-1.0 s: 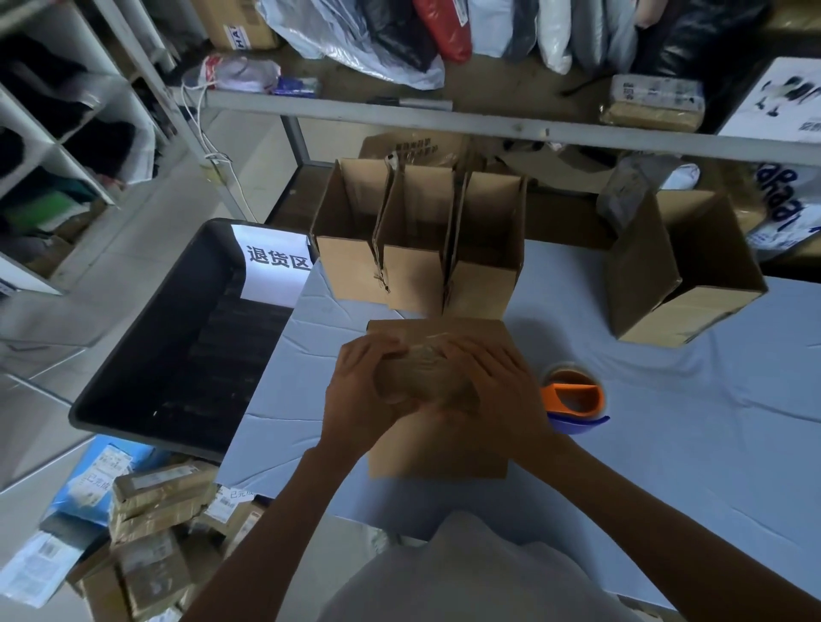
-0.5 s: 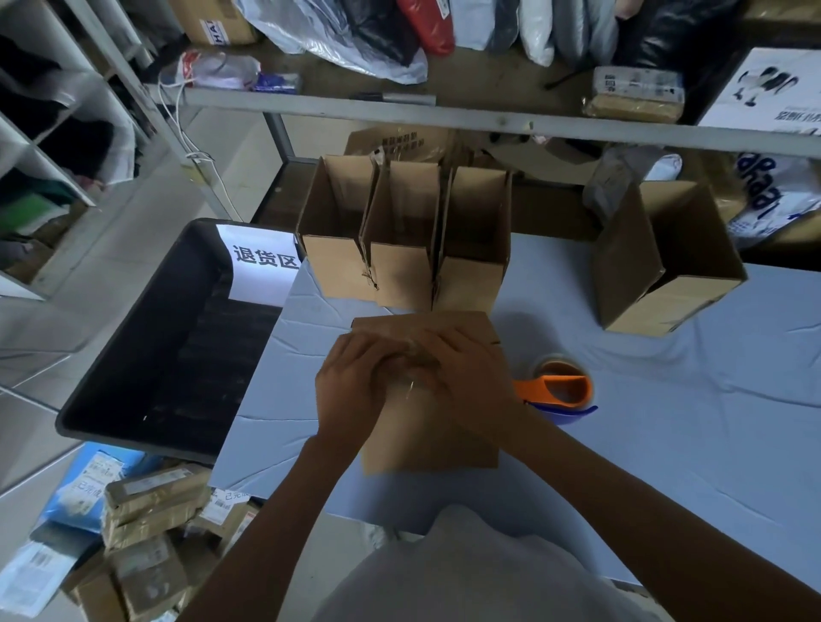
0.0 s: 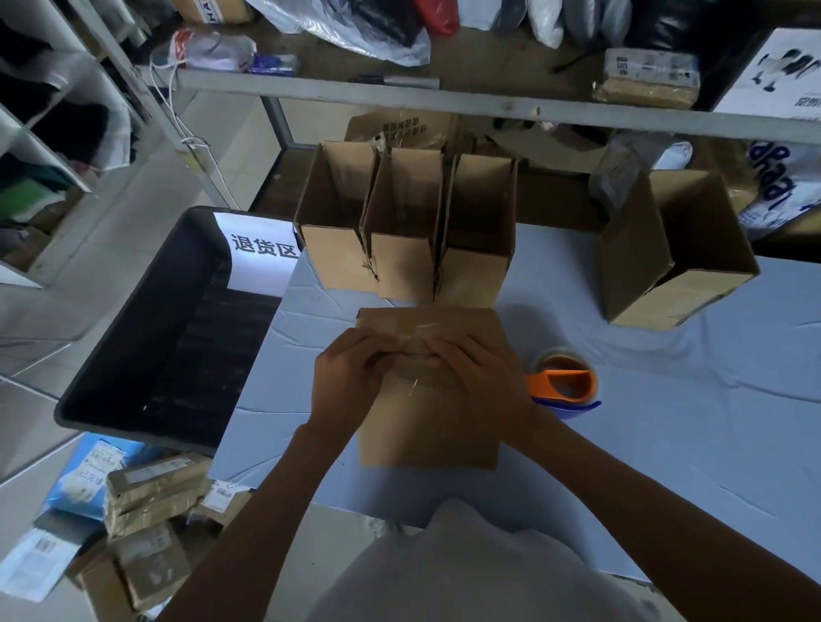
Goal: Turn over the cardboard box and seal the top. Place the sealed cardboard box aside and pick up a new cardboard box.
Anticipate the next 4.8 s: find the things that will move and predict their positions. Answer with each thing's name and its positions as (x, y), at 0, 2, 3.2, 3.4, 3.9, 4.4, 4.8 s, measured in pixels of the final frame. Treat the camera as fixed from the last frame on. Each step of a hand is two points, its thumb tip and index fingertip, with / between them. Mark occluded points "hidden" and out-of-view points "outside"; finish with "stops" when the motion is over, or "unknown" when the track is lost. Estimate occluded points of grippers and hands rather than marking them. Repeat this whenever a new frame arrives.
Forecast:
brown cardboard box: (427, 389) (580, 236) stops
brown cardboard box: (476, 231) (476, 231) (472, 285) (465, 306) (403, 354) (383, 396) (402, 386)
left hand: (392, 351)/(398, 345) (553, 255)/(552, 244) (478, 305)/(490, 299) (427, 343)/(450, 335) (396, 332)/(393, 311) (414, 327)/(425, 320) (475, 335)/(487, 317)
right hand: (441, 347)/(434, 337) (620, 254)/(646, 204) (532, 335)/(535, 291) (515, 309)/(539, 274) (444, 351)/(473, 314) (442, 391)/(459, 374) (470, 377)/(464, 362)

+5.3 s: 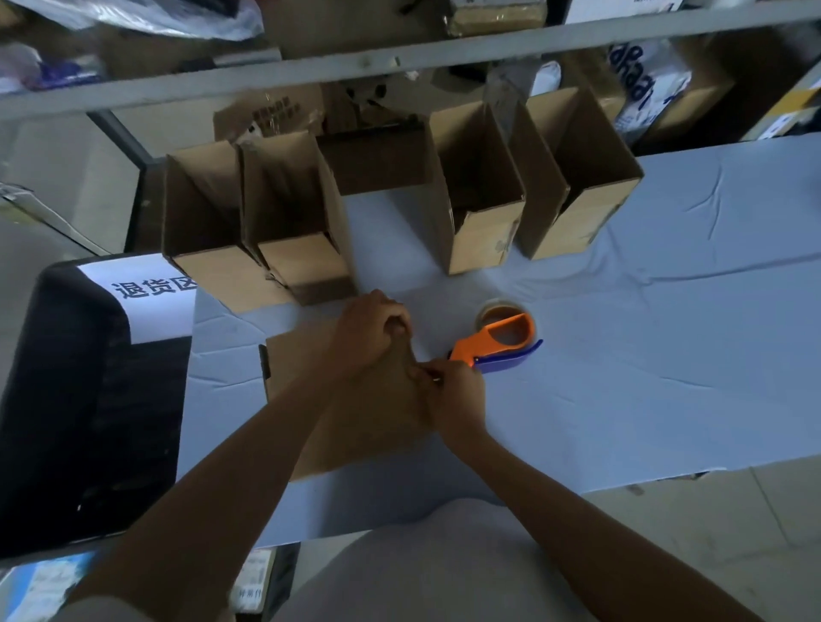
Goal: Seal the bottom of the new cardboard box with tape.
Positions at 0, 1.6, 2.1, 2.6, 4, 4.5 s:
brown cardboard box: (349, 394) (348, 375) stops
orange and blue tape dispenser: (499, 339) (498, 319) (490, 359) (480, 367) (477, 375) (506, 360)
left hand: (402, 329)/(412, 338) (445, 336)/(462, 318) (439, 354)/(441, 361) (419, 362)/(424, 355) (401, 379)/(411, 378) (365, 382)/(375, 386)
right hand: (417, 368)/(413, 368) (514, 363)/(525, 335) (513, 393)/(487, 336) (502, 400)/(480, 357) (504, 405)/(468, 356) (544, 388)/(509, 348)

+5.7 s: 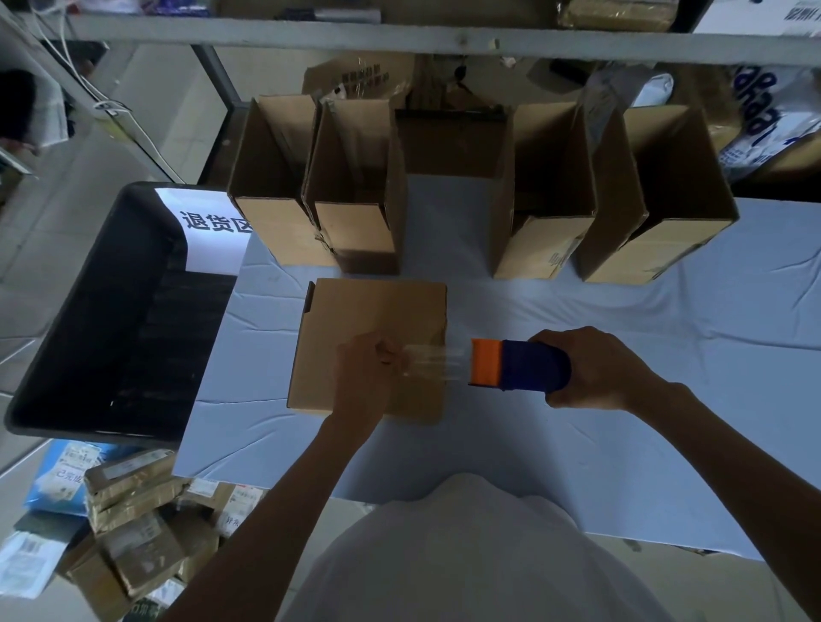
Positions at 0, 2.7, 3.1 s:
orange and blue tape dispenser: (520, 364) (530, 356) (531, 340)
left hand: (400, 347)/(400, 347) (466, 363)/(456, 345) (477, 304)/(492, 319)
right hand: (550, 399)/(528, 357) (554, 392)/(548, 351) (542, 382)/(533, 320)

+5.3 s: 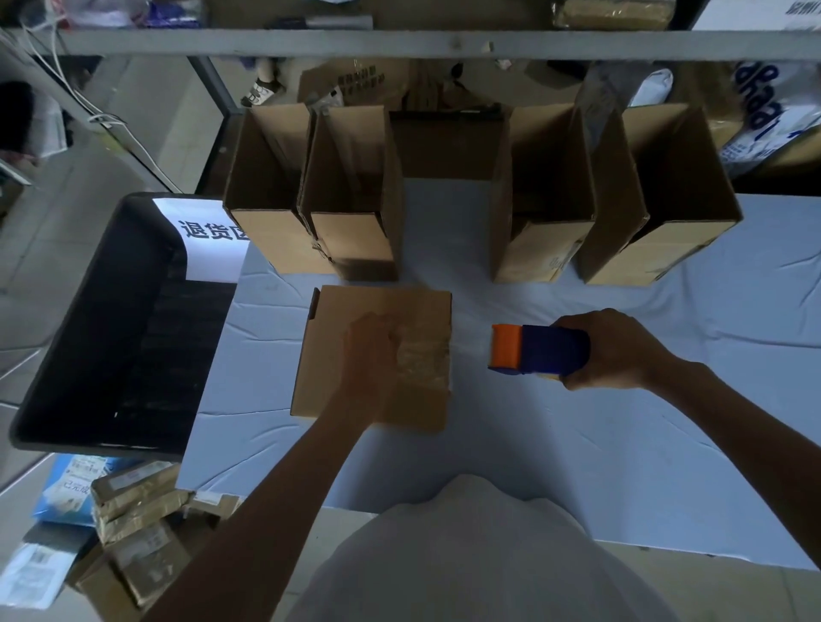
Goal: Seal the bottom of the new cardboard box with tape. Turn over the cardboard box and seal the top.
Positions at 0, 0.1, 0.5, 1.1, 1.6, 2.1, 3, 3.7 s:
brown cardboard box: hidden hidden (373, 357) (379, 355) (366, 358) (368, 359) (411, 330) (404, 356)
orange and blue tape dispenser: (539, 350) (536, 349) (531, 352) (496, 348) (540, 328) (534, 345) (565, 358) (565, 358)
right hand: (564, 390)/(546, 345) (564, 390)/(545, 344) (556, 389)/(539, 345) (519, 369)/(514, 330) (559, 355)/(555, 308) (551, 366)/(551, 327) (452, 315)/(473, 273) (435, 332)/(450, 300)

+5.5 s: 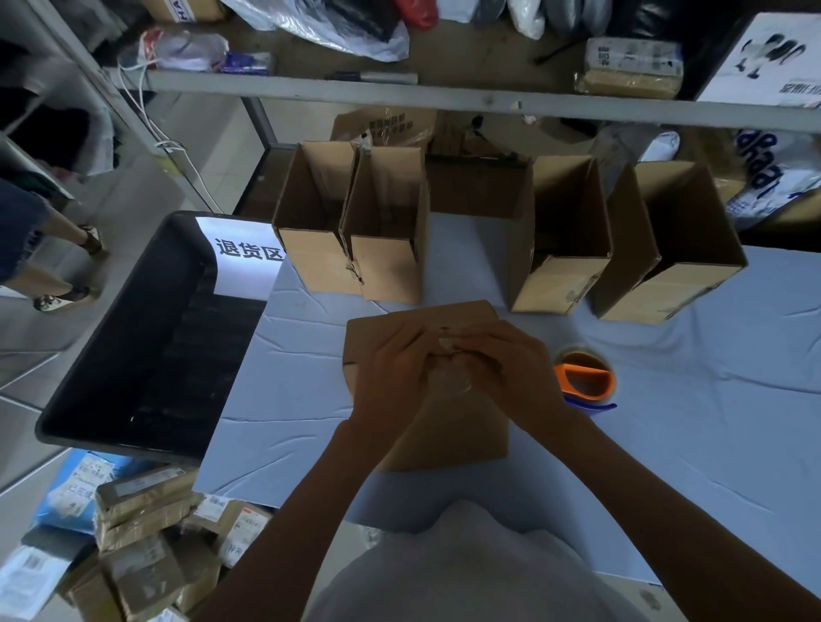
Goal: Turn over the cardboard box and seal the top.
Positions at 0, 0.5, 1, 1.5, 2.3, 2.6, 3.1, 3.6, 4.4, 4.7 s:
brown cardboard box: (428, 386) (428, 385) (430, 385) (431, 388) (432, 386) (431, 389) (429, 361) (448, 358) (422, 395) (424, 389)
left hand: (424, 351)/(425, 343) (427, 369)/(422, 334) (418, 363)/(417, 338) (392, 358)/(404, 357) (417, 364)/(413, 337) (413, 357)/(425, 344) (397, 293)/(391, 299) (404, 277)/(390, 291) (449, 345)/(445, 321) (473, 333)/(470, 288)
right hand: (468, 346)/(461, 334) (456, 373)/(456, 333) (452, 355)/(454, 338) (450, 340)/(436, 344) (451, 344)/(428, 323) (464, 356)/(449, 334) (493, 286)/(485, 270) (455, 422)/(442, 316) (468, 351)/(479, 306) (472, 362)/(475, 331)

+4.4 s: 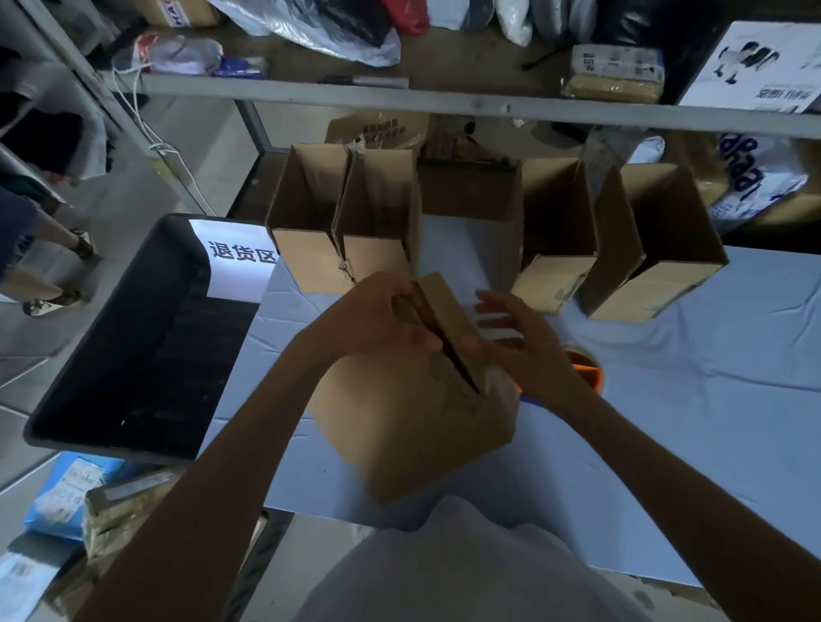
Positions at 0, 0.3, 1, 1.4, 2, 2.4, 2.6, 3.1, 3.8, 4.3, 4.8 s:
orange and blue tape dispenser: (584, 375) (584, 375) (584, 375) (584, 375) (576, 360) (572, 365) (574, 386) (554, 395) (583, 401) (578, 401) (566, 401)
left hand: (439, 340)/(436, 316) (463, 329)/(460, 286) (476, 324)/(479, 337) (475, 331)/(480, 312) (491, 342)/(490, 315) (516, 346)/(516, 342) (497, 357)/(495, 357) (474, 388)/(482, 394) (446, 389)/(447, 396) (455, 385)/(450, 402) (446, 381)/(453, 396)
right hand: (458, 344)/(469, 302) (463, 358)/(466, 328) (485, 381)/(477, 381) (506, 379)/(511, 380) (563, 397)/(572, 380) (568, 401)/(569, 354) (563, 428)/(562, 365) (547, 440)/(541, 374) (585, 444)/(568, 392) (586, 436)/(567, 391) (573, 435)/(556, 394)

